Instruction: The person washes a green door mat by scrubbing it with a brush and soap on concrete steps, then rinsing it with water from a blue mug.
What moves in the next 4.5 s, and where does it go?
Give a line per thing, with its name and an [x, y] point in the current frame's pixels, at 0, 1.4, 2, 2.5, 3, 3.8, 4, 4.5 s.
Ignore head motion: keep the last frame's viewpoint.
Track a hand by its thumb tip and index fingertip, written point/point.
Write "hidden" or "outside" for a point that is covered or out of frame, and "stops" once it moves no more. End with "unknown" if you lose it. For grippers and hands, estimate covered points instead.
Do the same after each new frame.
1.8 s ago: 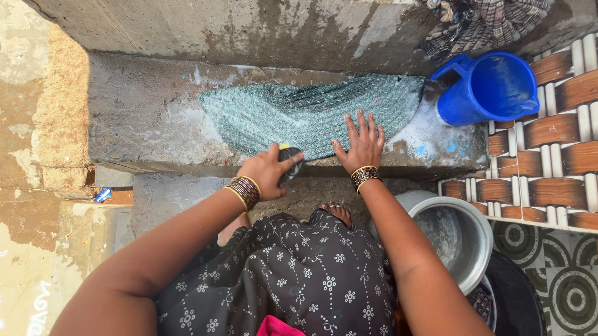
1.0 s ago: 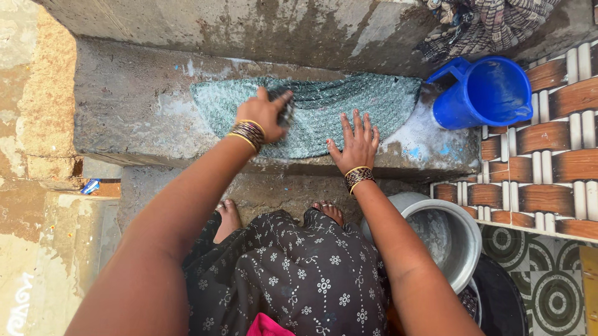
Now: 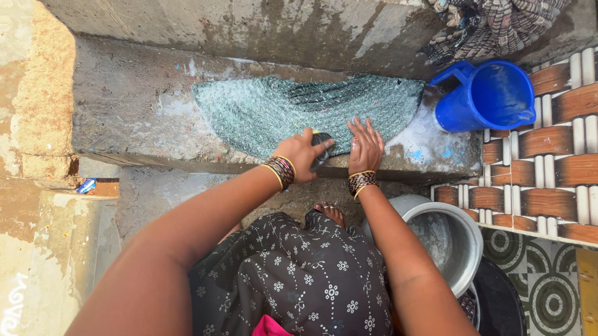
black scrub brush with yellow bristles: [320, 149] [262, 119] [306, 171] [263, 123] [171, 84] [222, 82] [300, 134] [265, 98]
left hand: [312, 175]/[332, 139] [262, 148]/[268, 104] [299, 194]/[323, 157] [263, 151]/[272, 108] [199, 106]/[176, 63] [243, 106]/[231, 59] [295, 159]/[308, 123] [268, 122]/[267, 82]

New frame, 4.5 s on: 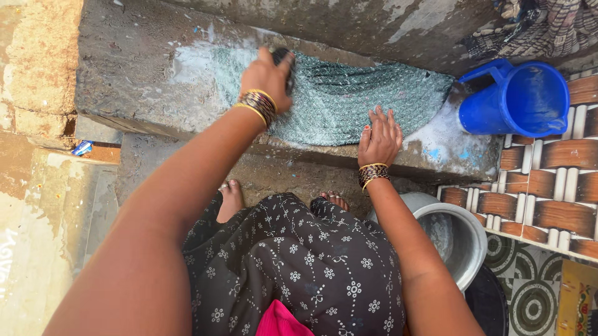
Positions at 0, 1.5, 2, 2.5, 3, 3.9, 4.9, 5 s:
green door mat: [329, 100] [329, 100] [329, 100] [329, 100] [329, 100] [329, 100] [325, 91] [314, 87]
black scrub brush with yellow bristles: [283, 72] [323, 133] [310, 129] [288, 99] [237, 54] [324, 104] [308, 117] [301, 121]
left hand: [284, 99]/[288, 55] [312, 159]/[337, 123] [302, 157]/[326, 118] [285, 129]/[300, 87] [257, 82]/[242, 28] [261, 85]/[219, 38] [232, 86]/[202, 31] [220, 79]/[190, 21]
right hand: [369, 127]/[370, 112] [372, 127]/[372, 112] [373, 126]/[372, 114] [371, 127]/[371, 114] [369, 127]/[369, 114] [312, 127]/[336, 89] [296, 140]/[312, 105] [291, 146]/[302, 109]

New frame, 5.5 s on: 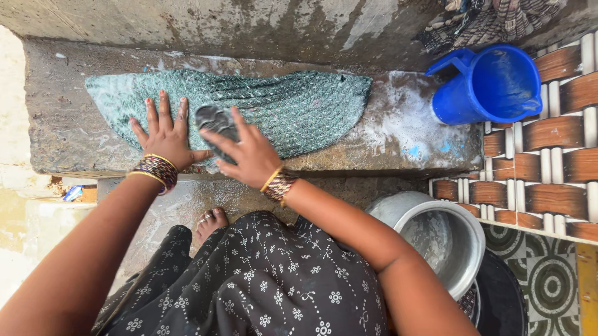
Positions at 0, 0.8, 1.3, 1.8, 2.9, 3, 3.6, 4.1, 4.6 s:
black scrub brush with yellow bristles: [218, 133] [253, 136] [269, 164] [340, 137] [324, 98] [261, 130] [259, 151] stops
right hand: [217, 161]/[205, 131] [259, 160]/[243, 140] [273, 183]/[261, 161] [329, 159]/[324, 134] [308, 123]/[317, 92] [255, 159]/[248, 127] [329, 104]/[329, 97] [334, 98]/[336, 97] [353, 87]/[351, 90]

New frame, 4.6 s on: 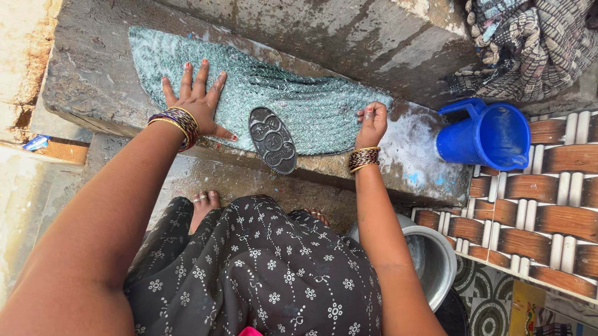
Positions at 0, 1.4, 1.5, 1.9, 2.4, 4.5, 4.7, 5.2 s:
black scrub brush with yellow bristles: [273, 140] [273, 140] [273, 140] [273, 140] [349, 110] [356, 107] [339, 108] [375, 105]
left hand: [235, 140]/[223, 72] [235, 141]/[223, 73] [235, 140]/[223, 72] [236, 141]/[223, 72] [233, 140]/[222, 71] [224, 133]/[212, 58] [235, 130]/[222, 58] [233, 131]/[217, 57]
right hand: [366, 104]/[364, 106] [362, 105]/[358, 103] [352, 113]/[348, 103] [311, 146]/[319, 129] [338, 126]/[361, 92] [329, 126]/[361, 96] [315, 123]/[342, 85] [357, 107]/[386, 75]

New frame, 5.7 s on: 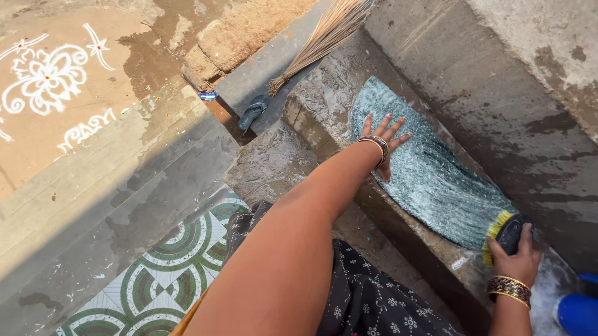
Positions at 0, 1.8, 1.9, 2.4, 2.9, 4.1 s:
green door mat: [430, 173] [430, 173] [430, 173] [430, 173] [427, 144] [438, 249]
black scrub brush with yellow bristles: [505, 236] [521, 316] stops
left hand: [386, 183]/[411, 133] [412, 230]/[449, 192] [413, 231]/[446, 195] [419, 198]/[439, 175] [445, 162]/[428, 157] [472, 249]/[465, 212]
right hand: [484, 237]/[527, 221] [418, 230]/[447, 207] [414, 239]/[442, 213] [484, 262]/[520, 241] [449, 275]/[471, 251] [513, 257]/[521, 252]

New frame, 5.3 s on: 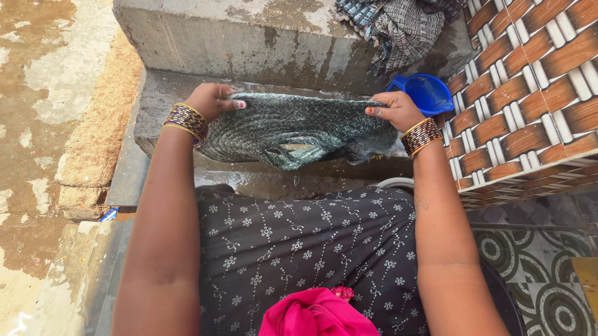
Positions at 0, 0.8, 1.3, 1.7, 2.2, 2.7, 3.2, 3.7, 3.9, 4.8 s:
green door mat: [294, 128] [283, 131] [279, 136] [276, 140] [275, 141] [275, 133] [272, 131] [274, 135] [275, 136] [271, 130]
black scrub brush with yellow bristles: [360, 131] [360, 131] [360, 131] [360, 131] [360, 131] [360, 131] [360, 131] [360, 131] [360, 131] [334, 103]
left hand: [243, 108]/[234, 100] [243, 128]/[246, 103] [227, 122]/[215, 117] [215, 126]/[209, 126] [201, 129]/[200, 123] [274, 132]/[272, 127] [289, 155]/[282, 150] [281, 137]/[281, 136] [284, 137]/[283, 136] [302, 146]/[302, 125]
right hand: [367, 111]/[368, 111] [307, 121]/[310, 105] [314, 136]/[326, 119] [335, 131]/[344, 127] [353, 131]/[359, 127] [354, 149]/[363, 126] [352, 150]/[360, 126] [347, 147]/[352, 121] [349, 147]/[352, 124] [335, 123]/[340, 99]

